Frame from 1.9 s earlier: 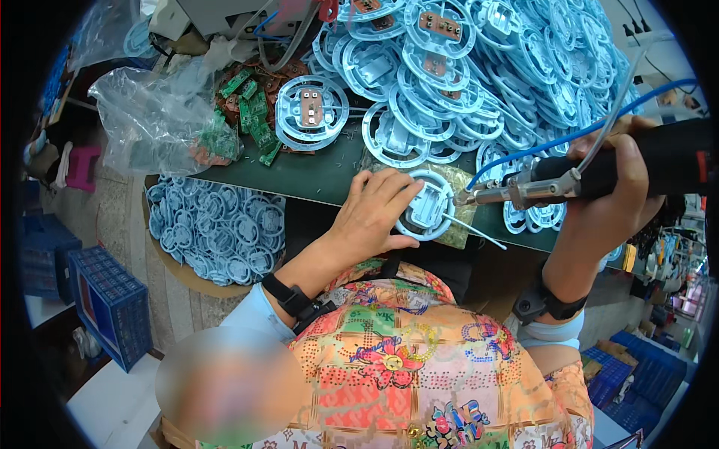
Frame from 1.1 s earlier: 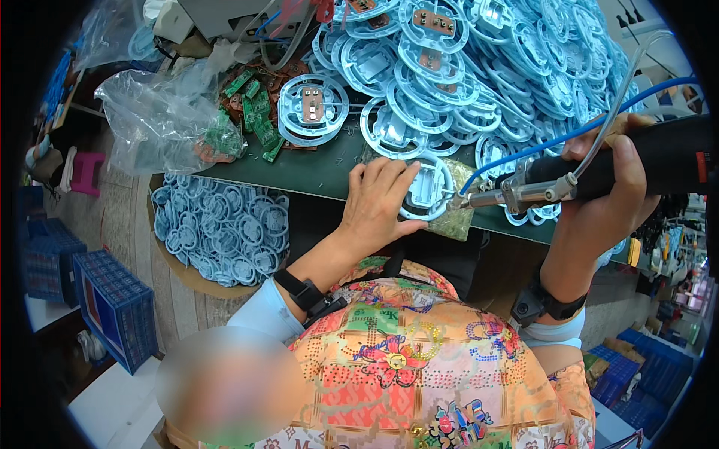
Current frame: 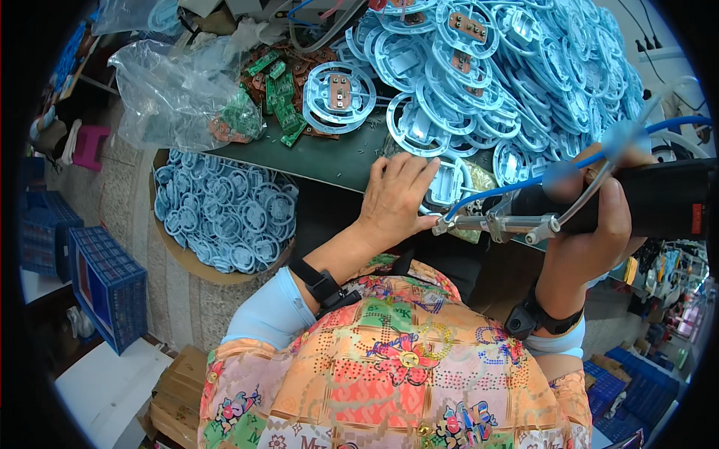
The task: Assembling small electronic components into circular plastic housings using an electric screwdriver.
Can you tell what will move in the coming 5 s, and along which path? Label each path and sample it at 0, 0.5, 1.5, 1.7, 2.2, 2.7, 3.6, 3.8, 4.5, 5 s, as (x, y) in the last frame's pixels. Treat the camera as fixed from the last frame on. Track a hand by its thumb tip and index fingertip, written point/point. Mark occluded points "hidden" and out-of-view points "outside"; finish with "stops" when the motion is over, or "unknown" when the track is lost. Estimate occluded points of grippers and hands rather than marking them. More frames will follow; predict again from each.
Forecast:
black electric screwdriver: (618, 202) (621, 144) (586, 124) (580, 111) (583, 127) (599, 139) (604, 155) (604, 145) (645, 149) (625, 147)
left hand: (417, 198)/(436, 163) (430, 215)/(428, 140) (409, 215)/(412, 199) (413, 215)/(417, 200) (413, 210)/(418, 196) (411, 191)/(414, 174) (418, 203)/(429, 174) (428, 200)/(430, 160) (427, 224)/(433, 195) (428, 204)/(430, 179)
right hand: (609, 179)/(616, 140) (660, 119)/(632, 85) (576, 100)/(578, 62) (572, 83)/(575, 43) (602, 96)/(594, 62) (673, 109)/(644, 58) (678, 126)/(650, 79) (655, 113)/(663, 80) unknown

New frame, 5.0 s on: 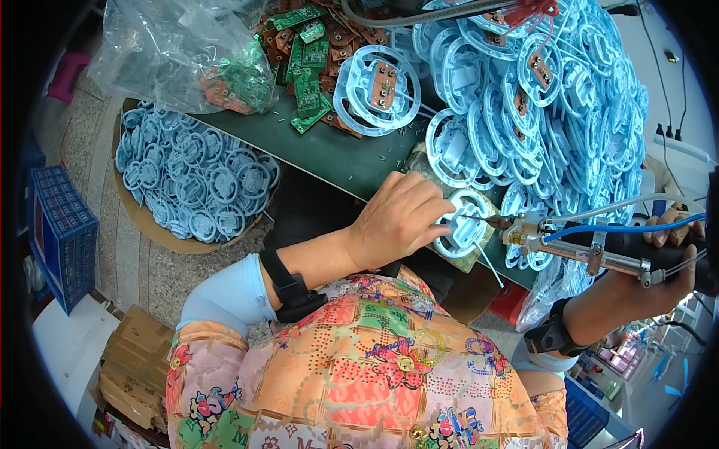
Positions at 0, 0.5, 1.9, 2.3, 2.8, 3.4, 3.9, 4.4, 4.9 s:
black electric screwdriver: (635, 249) (657, 257) (644, 281) (644, 283) (641, 283) (635, 285) (628, 282) (624, 305) (647, 281)
left hand: (439, 232)/(451, 211) (434, 205)/(438, 198) (444, 251)/(467, 244) (464, 245)/(481, 229) (451, 251)/(477, 231) (437, 244)/(458, 248) (436, 245)/(457, 249) (441, 250)/(459, 250) (440, 246)/(474, 213)
right hand: (686, 260)/(687, 218) (687, 245)/(688, 227) (654, 269)/(659, 241) (663, 275)/(668, 245) (658, 273)/(665, 245) (645, 277)/(654, 248) (640, 273)/(647, 247) (628, 295)/(644, 274) (661, 268)/(665, 245)

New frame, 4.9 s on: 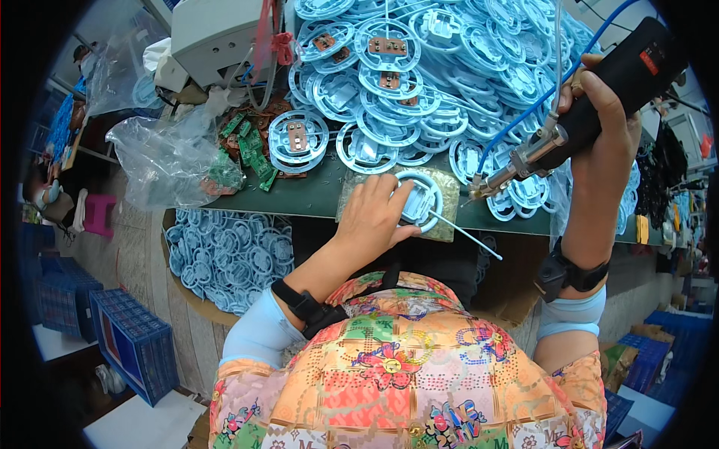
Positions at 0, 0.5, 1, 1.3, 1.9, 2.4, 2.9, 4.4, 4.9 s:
black electric screwdriver: (595, 110) (590, 100) (584, 99) (576, 92) (577, 94) (534, 79) (501, 64) (548, 68) (551, 68)
light blue round housing with antenna: (413, 202) (412, 201) (403, 227) (369, 228) (347, 231) (402, 204) (401, 203) (394, 198) (378, 199)
left hand: (410, 229)/(415, 185) (406, 229)/(411, 184) (382, 238)/(410, 240) (357, 241)/(371, 238) (350, 256)/(320, 213) (396, 208)/(385, 181) (376, 220)/(371, 211) (376, 232)/(379, 218) (350, 202)/(346, 190)
right hand: (588, 79)/(580, 58) (573, 76)/(571, 61) (570, 79)/(564, 59) (557, 75)/(553, 55) (571, 64)/(567, 47) (546, 27)/(518, 3) (491, 29)/(481, 7) (537, 36)/(536, 27) (534, 44)/(540, 36)

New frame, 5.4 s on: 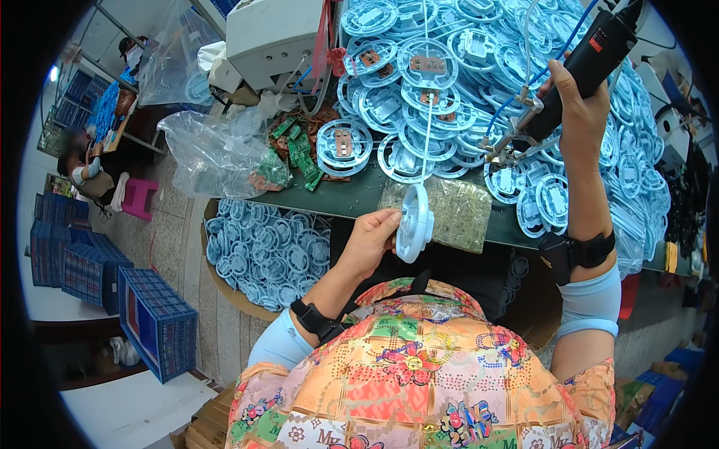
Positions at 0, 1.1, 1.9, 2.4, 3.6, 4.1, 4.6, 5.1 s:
black electric screwdriver: (570, 84) (599, 71) stops
light blue round housing with circuit board and antenna: (430, 98) (428, 95) (427, 202) (425, 206) (438, 225) (437, 220) (434, 220) (440, 219)
left hand: (399, 212)/(413, 215) (360, 211)/(363, 202) (378, 204)/(380, 201) (403, 204)/(395, 185) (414, 222)/(417, 208) (413, 217)/(421, 203) (410, 217)/(421, 202) (418, 218)/(419, 206)
right hand: (551, 63)/(561, 61) (453, 107)/(442, 91) (439, 239)/(431, 219) (601, 162)/(607, 144) (452, 244)/(463, 183) (443, 258)/(436, 189) (439, 258)/(429, 195) (523, 183)/(526, 175)

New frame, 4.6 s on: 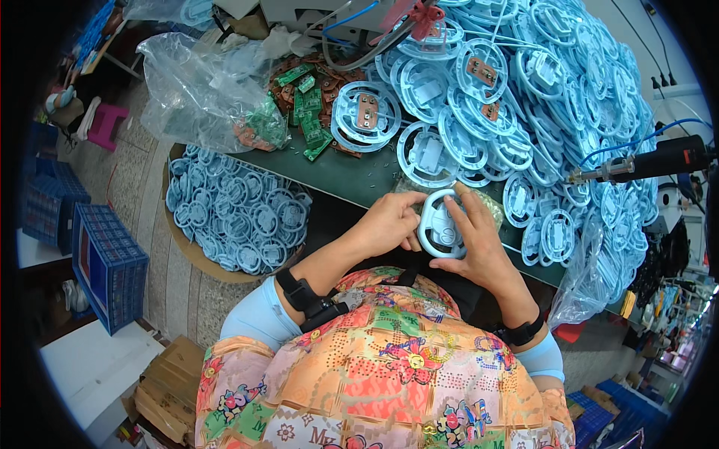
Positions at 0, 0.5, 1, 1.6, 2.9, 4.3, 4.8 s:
black electric screwdriver: (657, 162) (657, 162) (671, 175) (657, 181) (633, 165) (632, 188) (636, 201)
left hand: (420, 215)/(431, 200) (431, 220)/(431, 205) (421, 234)/(435, 226) (437, 233)/(447, 201) (433, 250)/(444, 197) (446, 250)/(470, 202) (440, 252)/(465, 201)
right hand: (437, 264)/(448, 199) (547, 219)/(551, 212) (668, 160)/(669, 150) (655, 159)/(653, 139) (643, 135)/(649, 103) (635, 160)/(643, 134) (646, 174)/(653, 144)

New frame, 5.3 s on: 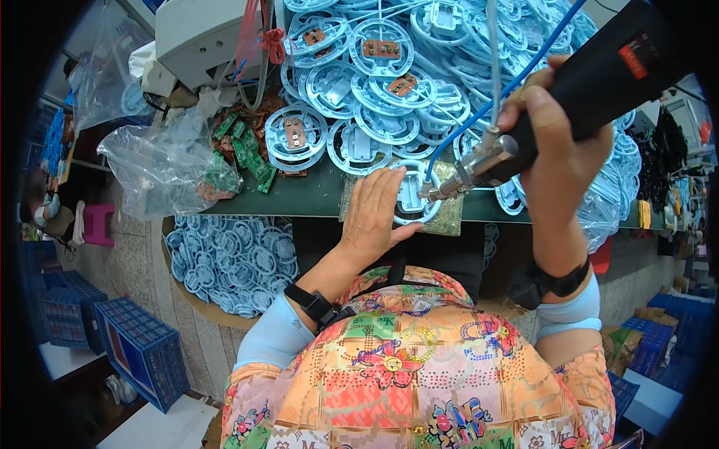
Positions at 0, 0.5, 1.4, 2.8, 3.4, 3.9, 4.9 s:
black electric screwdriver: (556, 118) (584, 116) (563, 118) (545, 127) (588, 104) (569, 107) (541, 53)
light blue round housing with circuit board and antenna: (412, 193) (410, 193) (413, 192) (417, 182) (406, 183) (405, 185) (392, 204)
left hand: (412, 225)/(404, 169) (424, 226)/(420, 182) (413, 228)/(407, 184) (416, 218)/(411, 167) (439, 211)/(446, 184) (436, 210)/(444, 196) (387, 230)/(383, 185)
right hand: (527, 91)/(540, 58) (595, 65)/(591, 24) (544, 86)/(553, 49) (487, 123)/(503, 71) (585, 74)/(590, 42) (554, 81)/(566, 65) (519, 36)/(533, 31)

